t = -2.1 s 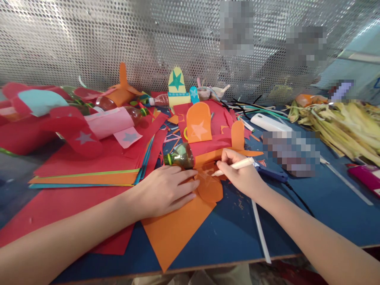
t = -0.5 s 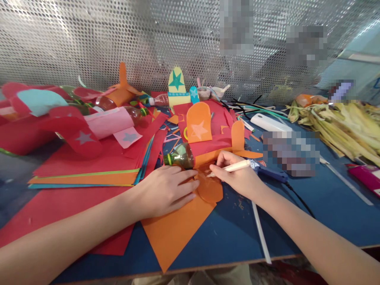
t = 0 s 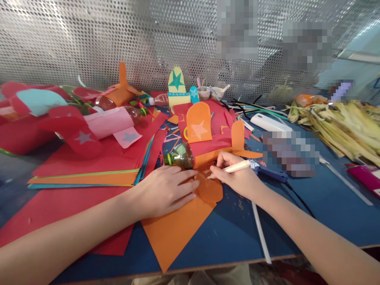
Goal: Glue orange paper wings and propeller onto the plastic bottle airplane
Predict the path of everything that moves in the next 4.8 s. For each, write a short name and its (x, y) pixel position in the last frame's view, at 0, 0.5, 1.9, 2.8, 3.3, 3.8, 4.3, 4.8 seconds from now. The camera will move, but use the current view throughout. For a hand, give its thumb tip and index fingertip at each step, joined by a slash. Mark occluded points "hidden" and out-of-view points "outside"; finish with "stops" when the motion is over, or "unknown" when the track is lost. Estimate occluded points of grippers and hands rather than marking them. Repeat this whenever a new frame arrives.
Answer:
right hand: (211, 169)/(223, 172) (211, 168)/(223, 172) (213, 168)/(224, 172) (215, 167)/(226, 170) (216, 168)/(227, 171) (218, 165)/(227, 169) (216, 166)/(227, 169) (215, 164)/(226, 168)

